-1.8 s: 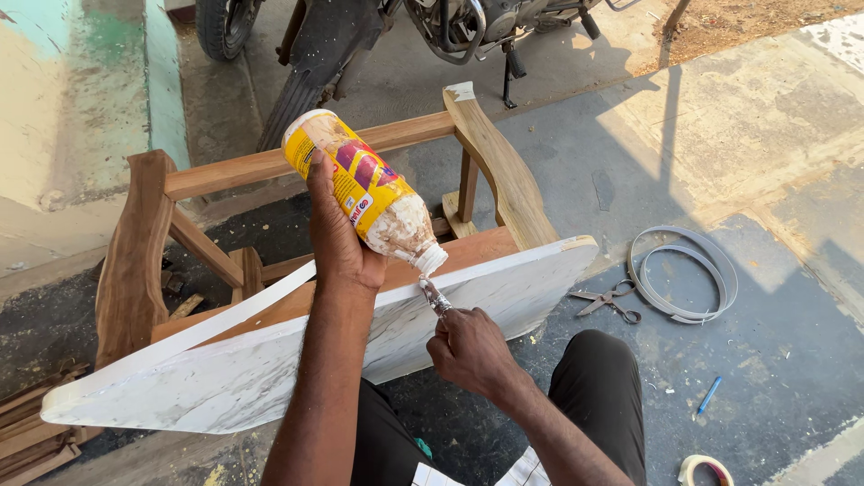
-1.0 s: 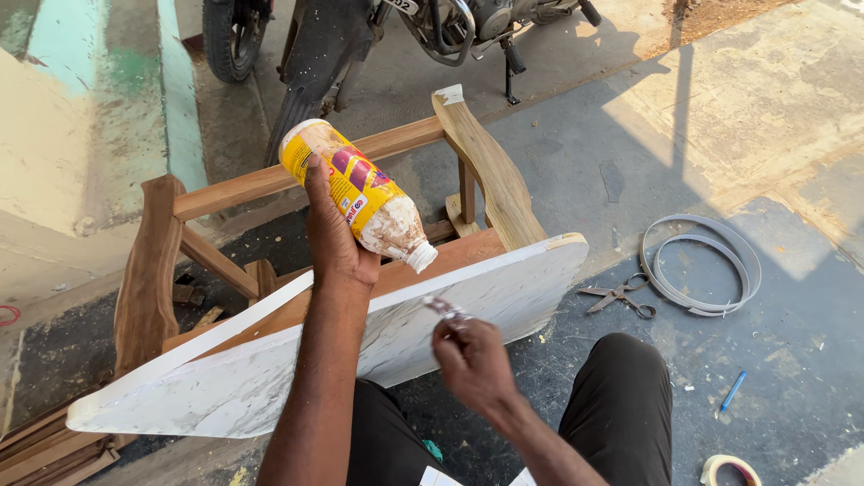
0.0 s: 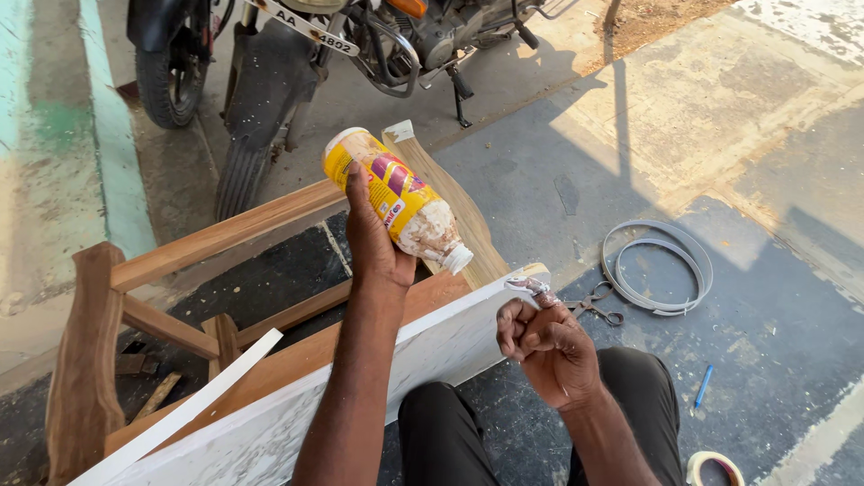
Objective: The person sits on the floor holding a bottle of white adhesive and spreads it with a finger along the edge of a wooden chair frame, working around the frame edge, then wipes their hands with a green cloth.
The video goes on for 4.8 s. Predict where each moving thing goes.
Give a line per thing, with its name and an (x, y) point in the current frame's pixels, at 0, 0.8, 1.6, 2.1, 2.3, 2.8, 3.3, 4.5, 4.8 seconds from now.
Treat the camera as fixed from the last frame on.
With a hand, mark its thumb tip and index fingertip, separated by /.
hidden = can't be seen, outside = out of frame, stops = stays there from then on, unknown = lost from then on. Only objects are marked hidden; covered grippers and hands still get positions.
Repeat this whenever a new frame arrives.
white adhesive bottle with yellow label: (394, 196) (409, 207) (409, 212) (399, 218) (390, 221) (377, 219) (469, 181) (458, 211) (452, 213)
left hand: (351, 172)/(379, 167) (375, 184)/(383, 178) (375, 190)/(386, 182) (365, 198)/(372, 191) (352, 204)/(359, 195) (339, 201)/(355, 191) (449, 157)/(451, 158) (438, 185)/(431, 187) (434, 185)/(424, 186)
right hand: (535, 334)/(517, 298) (555, 297)/(555, 300) (521, 323)/(519, 326) (500, 328)/(503, 342) (492, 338)/(496, 348) (461, 354)/(468, 353) (542, 289)/(537, 290) (566, 296)/(545, 272) (538, 326)/(539, 330)

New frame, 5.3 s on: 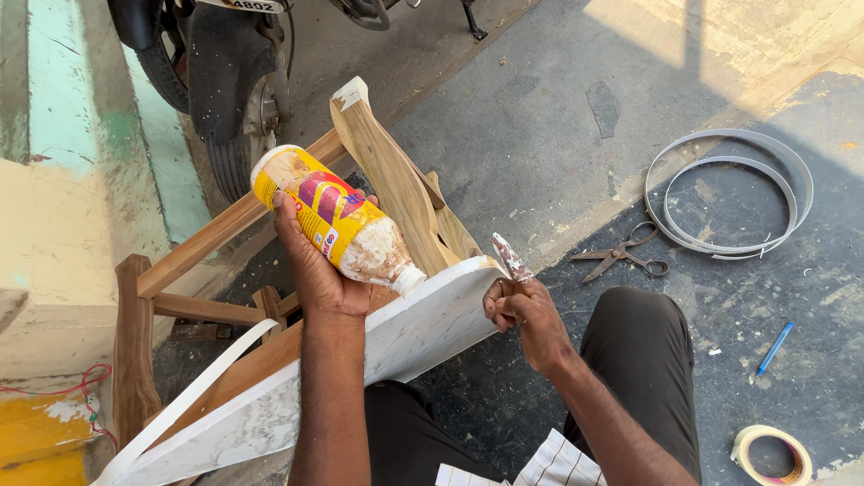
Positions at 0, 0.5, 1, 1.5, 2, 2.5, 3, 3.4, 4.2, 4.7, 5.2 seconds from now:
white adhesive bottle with yellow label: (333, 217) (334, 222) (347, 220) (352, 214) (374, 217) (371, 217) (372, 221) (372, 222) (360, 230) (349, 249) (340, 253)
left hand: (276, 203)/(309, 185) (275, 204)/(314, 185) (303, 200)/(330, 187) (312, 192)/(336, 182) (342, 189)/(350, 185) (338, 189)/(353, 182) (339, 192)/(352, 184) (336, 196)/(351, 189) (319, 207)/(337, 199) (302, 231)/(332, 215) (290, 234)/(321, 216)
right hand: (499, 307)/(477, 285) (458, 349)/(450, 345) (518, 296)/(491, 260) (518, 300)/(504, 255) (520, 303)/(500, 274) (531, 296)/(505, 271) (530, 290)/(518, 261) (511, 299)/(501, 259) (511, 245)/(491, 221) (507, 255)/(502, 261) (513, 230)/(505, 226)

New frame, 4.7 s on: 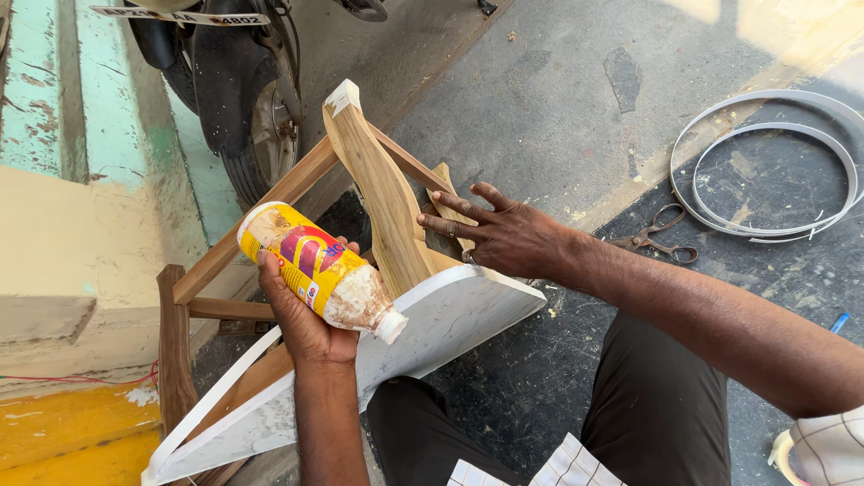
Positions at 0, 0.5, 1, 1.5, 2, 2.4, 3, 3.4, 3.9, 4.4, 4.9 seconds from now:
white adhesive bottle with yellow label: (317, 269) (308, 272) (314, 268) (293, 277) (194, 353) (193, 387) (213, 366) (219, 364) (229, 364) (226, 367) (232, 361)
left hand: (259, 259)/(303, 233) (247, 263)/(292, 235) (253, 260)/(295, 232) (230, 272)/(278, 239) (119, 371)/(169, 316) (122, 400)/(173, 347) (144, 372)/(191, 322) (151, 365)/(198, 321) (164, 365)/(211, 321) (159, 375)/(212, 329) (165, 365)/(215, 319)
right hand: (493, 259)/(489, 265) (497, 233)/(489, 229) (480, 358)/(464, 343) (453, 397)/(446, 305) (472, 360)/(470, 355) (502, 330)/(510, 257) (488, 321)/(486, 327) (445, 339)/(464, 354) (483, 315)/(511, 277) (467, 296)/(480, 271) (562, 259)/(569, 261)

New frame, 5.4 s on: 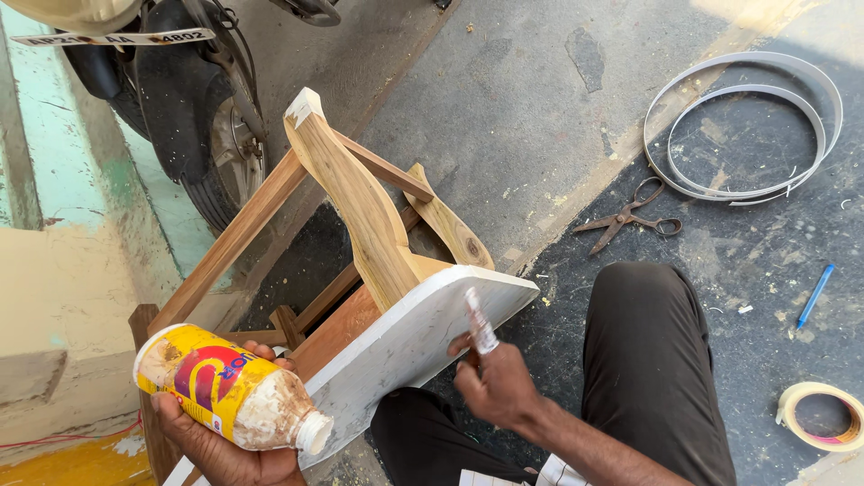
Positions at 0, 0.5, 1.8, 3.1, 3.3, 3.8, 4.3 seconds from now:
white adhesive bottle with yellow label: (228, 389) (238, 382) (246, 376) (207, 424) (217, 424) (212, 442) (215, 441)
left hand: (154, 398)/(210, 344) (169, 391)/(217, 341) (177, 380)/(228, 334) (130, 444)/(187, 378) (141, 449)/(206, 381) (138, 470)/(203, 397) (140, 470)/(204, 398)
right hand: (472, 360)/(460, 347) (497, 326)/(483, 269) (494, 290)/(495, 319) (504, 272)/(474, 248) (496, 276)/(465, 274) (505, 233)/(530, 235) (423, 351)/(426, 351)

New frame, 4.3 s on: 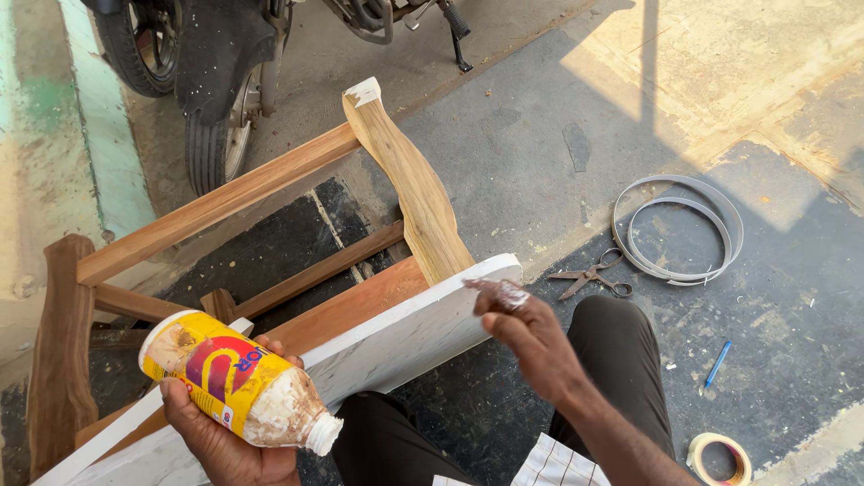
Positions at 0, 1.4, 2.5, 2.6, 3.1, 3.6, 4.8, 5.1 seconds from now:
white adhesive bottle with yellow label: (236, 379) (238, 397) (201, 428) (189, 441) outside outside outside outside
left hand: (161, 386)/(222, 335) (165, 413)/(218, 357) (115, 456)/(171, 392) (94, 475)/(158, 402) outside/(114, 476) outside outside outside
right hand: (493, 315)/(484, 320) (556, 263)/(494, 242) (565, 308)/(503, 265) (553, 320)/(485, 275) (414, 406)/(362, 361) outside/(230, 459) (477, 326)/(475, 320) (431, 409)/(401, 357)

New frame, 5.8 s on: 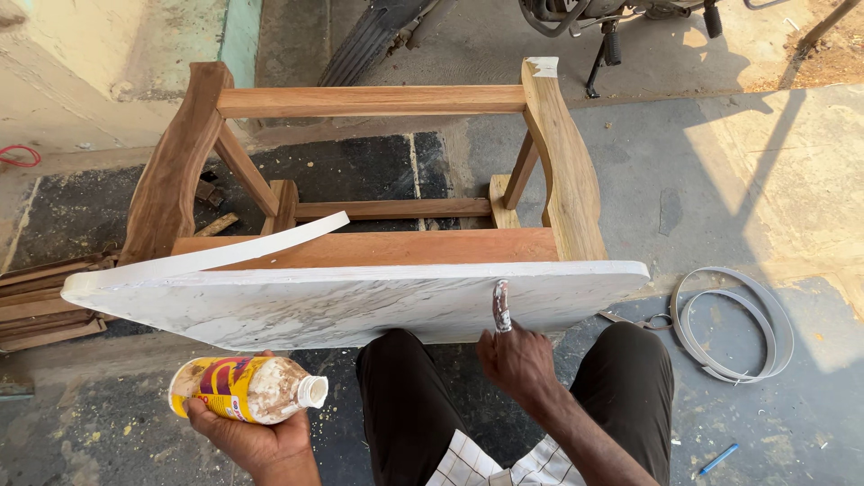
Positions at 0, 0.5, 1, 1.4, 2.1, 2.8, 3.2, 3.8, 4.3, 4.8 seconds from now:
white adhesive bottle with yellow label: (246, 389) (250, 382) (252, 388) (251, 393) (255, 386) (263, 384) (262, 384) stops
left hand: (183, 405)/(206, 365) (191, 398)/(213, 361) (193, 401)/(216, 365) (194, 408)/(214, 374) (201, 394)/(223, 361) (203, 389)/(228, 355) (199, 394)/(227, 355) (204, 389)/(225, 355) (207, 391)/(232, 360) (198, 398)/(224, 366)
right hand: (489, 336)/(499, 342) (459, 377)/(440, 329) (581, 267)/(555, 261) (608, 270)/(588, 256) (536, 329)/(519, 299) (581, 325)/(528, 300) (532, 334)/(530, 339) (492, 315)/(499, 336) (520, 324)/(508, 338) (543, 334)/(513, 296)

